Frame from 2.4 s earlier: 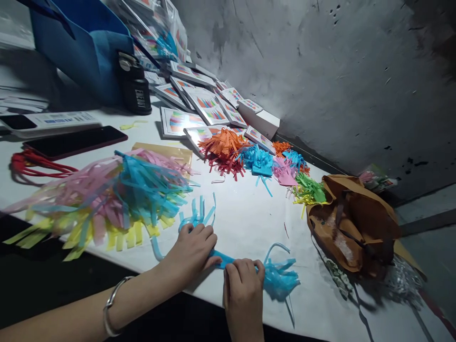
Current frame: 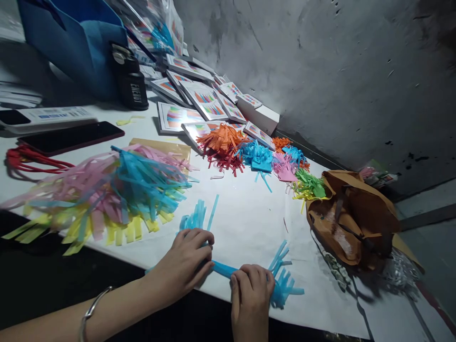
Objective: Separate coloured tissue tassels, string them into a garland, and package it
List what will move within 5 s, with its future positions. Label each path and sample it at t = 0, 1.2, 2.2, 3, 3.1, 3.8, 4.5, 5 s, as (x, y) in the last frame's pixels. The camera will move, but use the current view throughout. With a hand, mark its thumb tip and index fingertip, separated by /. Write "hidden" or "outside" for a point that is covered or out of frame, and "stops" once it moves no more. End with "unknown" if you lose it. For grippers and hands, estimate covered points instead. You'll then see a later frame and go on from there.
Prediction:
blue tissue tassel: (223, 270) (221, 265) (225, 268) (227, 281) (233, 289) (260, 292) hidden hidden
left hand: (210, 258)/(209, 265) (217, 260)/(214, 267) (215, 255)/(216, 260) (231, 299)/(222, 298) (241, 312)/(226, 305) (285, 306)/(278, 316) (328, 214)/(325, 214) (335, 219)/(331, 216)
right hand: (240, 277)/(231, 279) (228, 271)/(220, 271) (241, 271)/(235, 274) (241, 297)/(229, 290) (248, 303)/(237, 300) unknown

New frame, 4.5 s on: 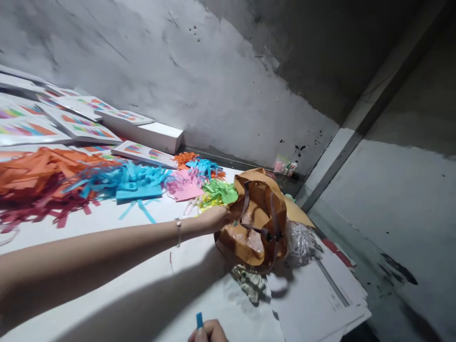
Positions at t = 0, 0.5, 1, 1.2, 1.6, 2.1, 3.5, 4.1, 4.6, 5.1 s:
folded orange fringed tissue stack: (39, 173) (39, 173) (39, 173) (39, 173) (39, 173) (39, 173) (39, 173) (34, 176) (49, 187) (29, 189)
folded blue fringed tissue stack: (132, 181) (132, 181) (132, 181) (132, 181) (132, 181) (132, 181) (132, 181) (131, 185) (154, 185) (165, 188)
left hand: (232, 224)/(231, 225) (241, 225)/(239, 224) outside unknown

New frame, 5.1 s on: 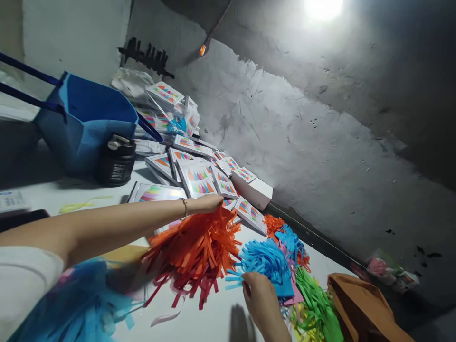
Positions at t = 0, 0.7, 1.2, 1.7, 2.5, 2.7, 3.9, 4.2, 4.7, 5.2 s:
folded orange fringed tissue stack: (212, 258) outside outside outside outside outside outside outside outside outside
right hand: (250, 282)/(242, 281) (284, 314)/(273, 314) outside outside outside outside outside outside outside outside

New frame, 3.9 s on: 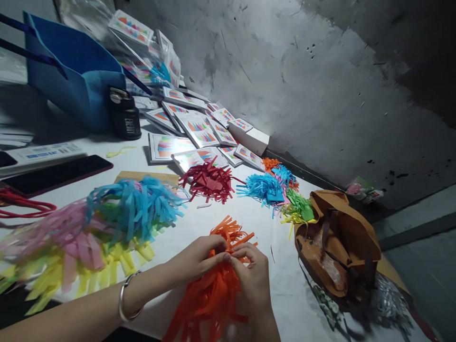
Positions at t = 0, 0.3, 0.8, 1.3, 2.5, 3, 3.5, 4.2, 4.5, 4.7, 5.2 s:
folded orange fringed tissue stack: (216, 278) (217, 277) (216, 278) (215, 281) (217, 258) (232, 158) (241, 179) stops
orange fringed tissue sheets: hidden hidden hidden hidden hidden hidden (270, 266) (258, 310) (254, 326) (250, 323) (283, 305)
left hand: (230, 254)/(224, 259) (229, 250)/(224, 258) (233, 254)/(228, 257) (221, 253)/(223, 259) (211, 228)/(213, 229) (237, 132)/(236, 130) (270, 264)/(279, 241) (271, 262)/(260, 256) (278, 288)/(269, 293) (254, 259)/(276, 306) outside
right hand: (230, 256)/(229, 260) (231, 254)/(229, 260) (235, 256)/(230, 258) (237, 257)/(231, 242) (263, 253)/(256, 255) unknown

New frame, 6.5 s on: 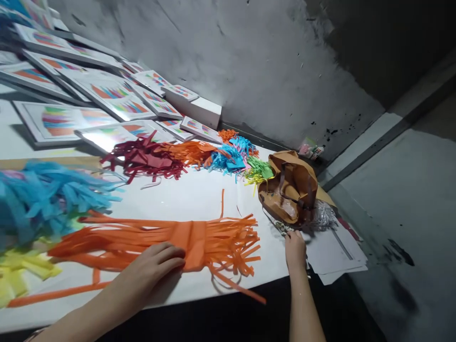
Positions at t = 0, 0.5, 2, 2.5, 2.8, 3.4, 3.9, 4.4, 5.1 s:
orange fringed tissue sheets: (187, 244) (187, 245) (181, 264) (180, 266) (181, 271) (175, 275) (178, 274) (178, 273) (180, 264)
orange tissue tassel: hidden hidden (189, 244) (185, 252) (182, 262) (179, 256) (180, 264) (185, 260) (181, 270)
left hand: (177, 265)/(187, 267) (175, 263)/(179, 272) (175, 238)/(177, 245) (173, 257)/(177, 261) (162, 266)/(165, 268) (171, 250)/(168, 249) (165, 263)/(165, 270) (168, 251)/(168, 258) (169, 264)/(166, 272)
right hand: (286, 226)/(289, 230) (192, 271)/(184, 272) (201, 255)/(191, 244) (192, 262)/(183, 254) (197, 261)/(190, 266) (191, 260)/(181, 266) (194, 264)/(184, 268) (197, 257)/(190, 257) (193, 268)/(186, 273)

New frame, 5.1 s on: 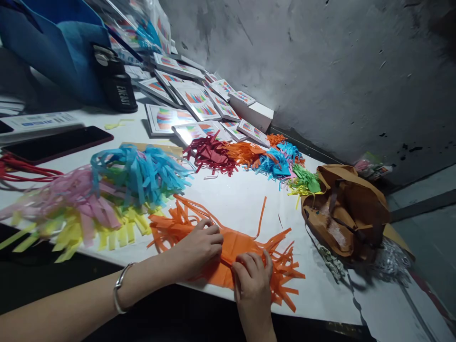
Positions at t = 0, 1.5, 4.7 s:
orange fringed tissue sheets: (227, 256) hidden (233, 240)
orange tissue tassel: (227, 263) (324, 297) (305, 341)
right hand: (237, 266)/(230, 268) (347, 326)/(344, 319) (304, 320)/(288, 320)

